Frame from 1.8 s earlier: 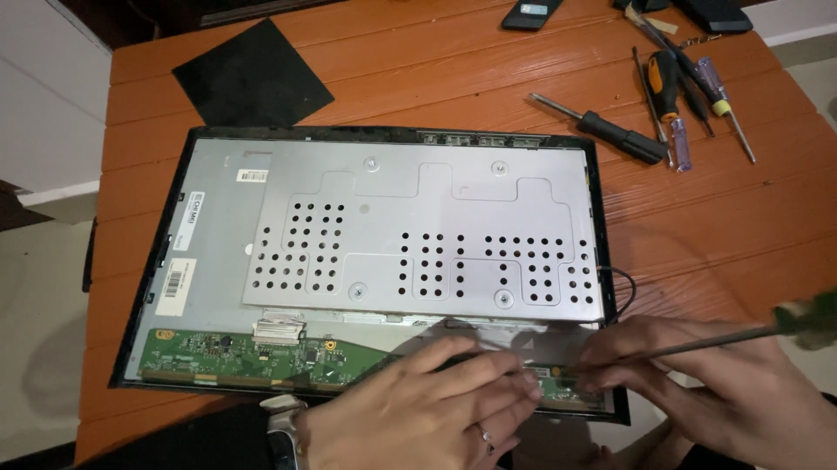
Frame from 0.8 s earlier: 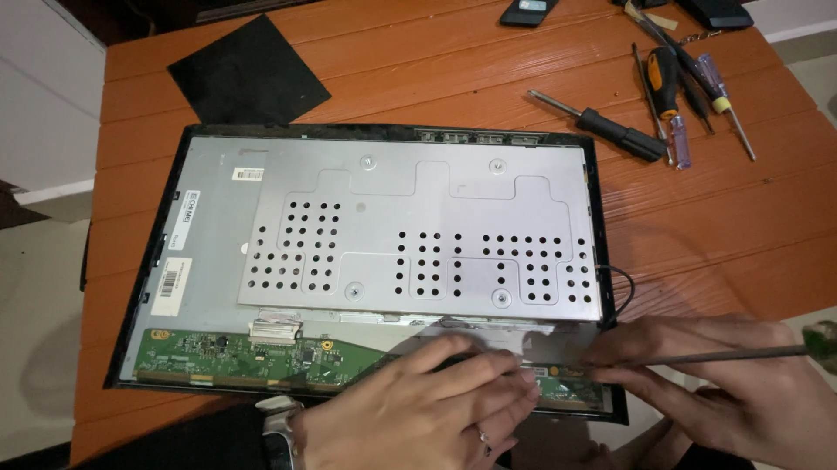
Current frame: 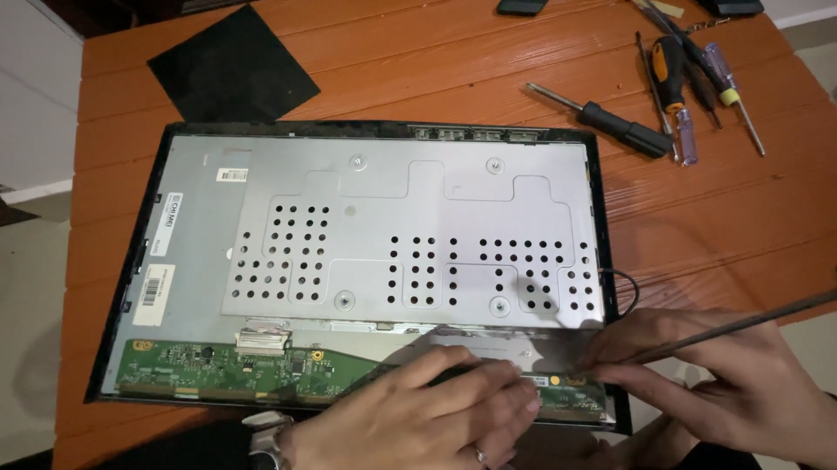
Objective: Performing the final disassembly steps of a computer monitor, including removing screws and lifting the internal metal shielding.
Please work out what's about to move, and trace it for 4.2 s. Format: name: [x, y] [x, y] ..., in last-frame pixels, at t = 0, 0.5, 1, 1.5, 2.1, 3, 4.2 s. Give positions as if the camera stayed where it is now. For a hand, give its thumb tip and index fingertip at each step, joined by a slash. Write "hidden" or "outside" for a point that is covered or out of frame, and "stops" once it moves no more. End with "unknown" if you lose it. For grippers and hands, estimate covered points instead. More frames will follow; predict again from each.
long green-handled screwdriver: [772, 315] [762, 346] [768, 336] [770, 316] [732, 287] [739, 323] [741, 340]
left hand: [502, 450]/[538, 403] [492, 457]/[535, 411] [503, 453]/[532, 410] [517, 458]/[536, 423] [513, 462]/[535, 421] [508, 462]/[538, 419] [502, 450]/[534, 417]
right hand: [610, 383]/[596, 365] [603, 391]/[594, 383] [594, 393]/[583, 379] [595, 393]/[587, 391] [602, 381]/[582, 378] [586, 388]/[594, 394] [601, 369]/[588, 356]

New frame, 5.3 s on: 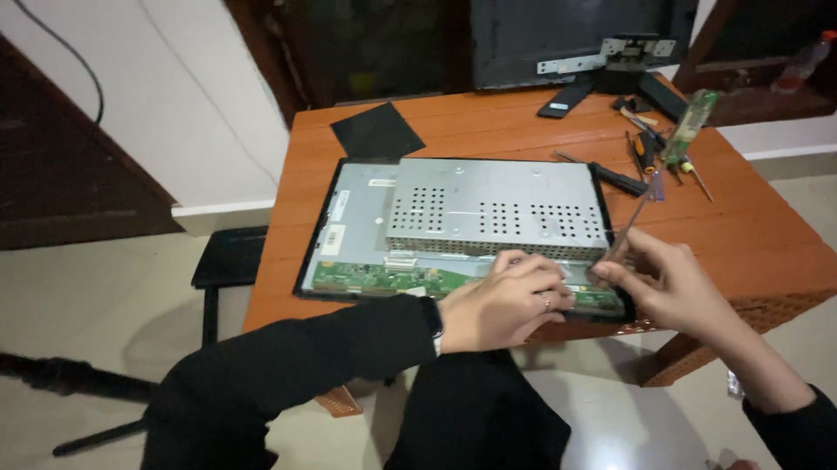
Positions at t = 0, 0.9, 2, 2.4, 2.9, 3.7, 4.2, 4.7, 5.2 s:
long green-handled screwdriver: [658, 174] [644, 164] [655, 142] [595, 184] [628, 223] [827, 190] [796, 212] [793, 207] [789, 206]
left hand: [562, 313]/[571, 305] [475, 269]/[496, 247] [463, 322]/[459, 297] [465, 305]/[459, 280] [462, 305]/[455, 254] [446, 273]/[450, 242] stops
right hand: [596, 268]/[606, 275] [605, 259]/[615, 263] [612, 256]/[622, 255] [516, 241]/[506, 259] [603, 217]/[591, 239] [815, 190]/[805, 205] [775, 205]/[784, 208] [757, 203]/[768, 210] [751, 200]/[762, 208]

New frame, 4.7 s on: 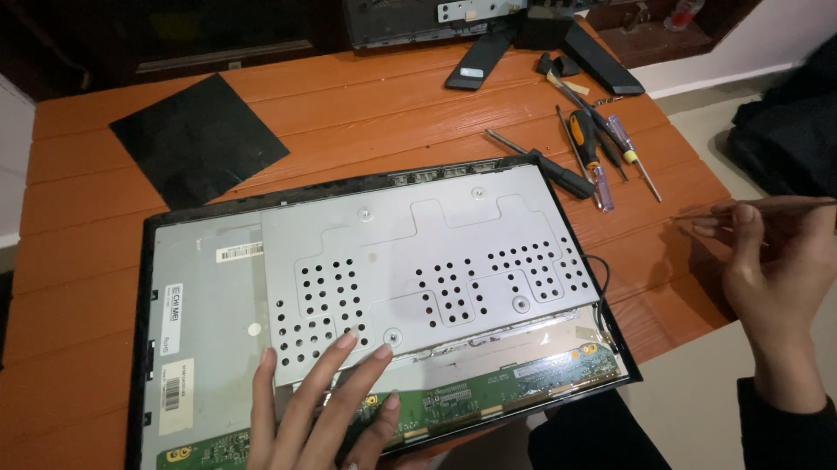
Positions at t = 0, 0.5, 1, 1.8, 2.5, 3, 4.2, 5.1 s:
long green-handled screwdriver: [791, 208] [790, 208] [789, 208] [635, 300] [600, 339] [610, 332] [605, 331] [510, 352]
left hand: [388, 392]/[384, 352] [388, 393]/[384, 353] [393, 401]/[388, 360] [427, 456]/[390, 431] [434, 457]/[387, 433] [437, 459]/[386, 429] outside/[348, 410] [354, 457]/[321, 402]
right hand: [746, 201]/[758, 209] [743, 201]/[754, 209] [775, 199]/[752, 207] [573, 339]/[576, 342] [528, 358]/[539, 366] [584, 317]/[566, 338] [586, 311]/[565, 341] [456, 365]/[463, 365]

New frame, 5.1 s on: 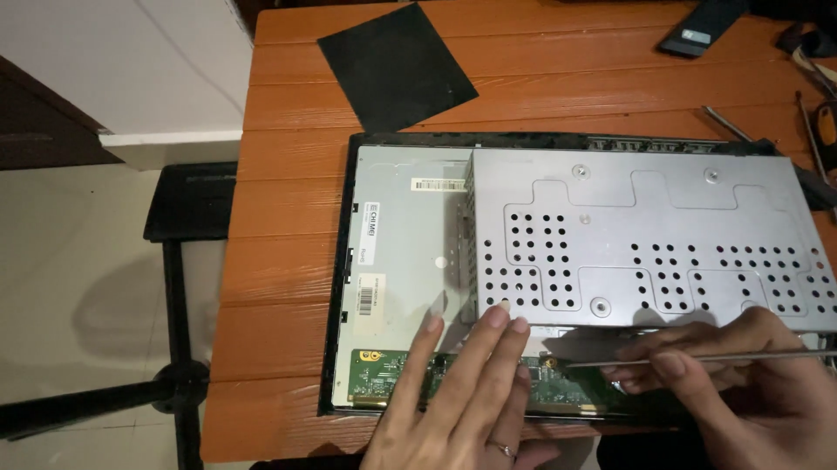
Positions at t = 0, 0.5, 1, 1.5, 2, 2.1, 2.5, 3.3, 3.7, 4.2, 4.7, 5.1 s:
long green-handled screwdriver: [745, 356] [736, 352] [730, 347] [732, 343] [733, 348] [735, 349] [738, 355] [687, 425] [642, 435] [614, 448] [644, 445] [645, 446]
left hand: [553, 410]/[522, 348] [549, 394]/[509, 309] [532, 383]/[508, 306] [536, 384]/[509, 308] [542, 388]/[512, 310] [561, 405]/[520, 341] [550, 403]/[518, 374] [540, 408]/[525, 380] [539, 400]/[525, 352] [544, 394]/[517, 324] [558, 429]/[524, 375] [560, 430]/[527, 371]
right hand: [662, 352]/[664, 354] [649, 344]/[634, 352] [646, 346]/[641, 347] [642, 344]/[636, 346] [642, 345]/[641, 345] [645, 345]/[648, 350] [662, 353]/[656, 363] [670, 409]/[626, 386] [630, 436]/[591, 401] outside/[597, 416] [645, 467]/[608, 398] [650, 460]/[614, 396]

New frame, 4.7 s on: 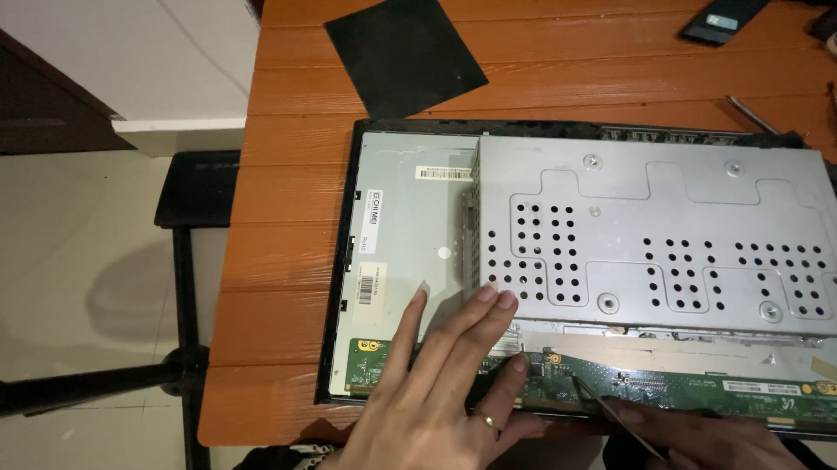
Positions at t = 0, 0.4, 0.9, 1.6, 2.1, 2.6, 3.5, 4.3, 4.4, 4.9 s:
long green-handled screwdriver: [647, 446] [648, 447] [669, 425] [749, 338] [750, 332] [751, 341] [765, 357] [762, 318] [764, 320] [761, 327]
left hand: [556, 427]/[522, 371] [559, 428]/[526, 366] [526, 388]/[518, 344] [527, 387]/[524, 347] [518, 378]/[510, 312] [524, 386]/[520, 334] [539, 432]/[509, 372] [538, 434]/[517, 369] [540, 435]/[518, 368] [539, 437]/[524, 361]
right hand: [648, 468]/[612, 397] [653, 462]/[618, 396] [690, 424]/[633, 397] [640, 342]/[618, 349] [628, 339]/[604, 350] [611, 347]/[601, 340] [610, 363]/[583, 364] [603, 375]/[604, 365] [600, 374]/[595, 356] [565, 364]/[590, 360]

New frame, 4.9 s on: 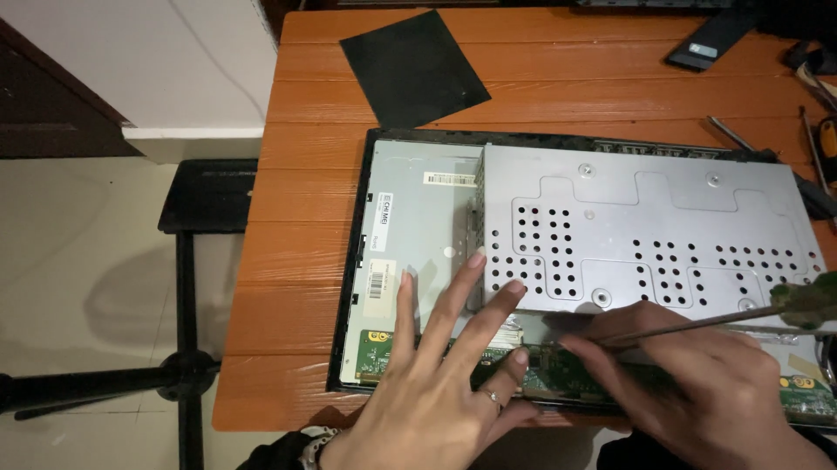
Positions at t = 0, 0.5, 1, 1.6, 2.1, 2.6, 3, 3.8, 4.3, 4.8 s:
long green-handled screwdriver: [745, 315] [743, 296] [728, 292] [739, 281] [782, 273] [755, 241] [713, 224] [726, 261] [727, 281] [733, 293]
left hand: [545, 420]/[531, 349] [547, 419]/[528, 354] [539, 417]/[523, 365] [481, 348]/[519, 326] [440, 325]/[526, 271] [562, 341]/[570, 306] [589, 362]/[568, 316] [561, 350]/[577, 347] [566, 353]/[589, 341] [550, 356]/[531, 372]
right hand: [568, 353]/[592, 348] [608, 342]/[580, 354] [578, 350]/[573, 337] [572, 360]/[577, 343] [588, 350]/[599, 351] [582, 342]/[591, 347] [574, 338]/[590, 340] [629, 333]/[613, 309] [610, 350]/[619, 318] [627, 353]/[594, 331]

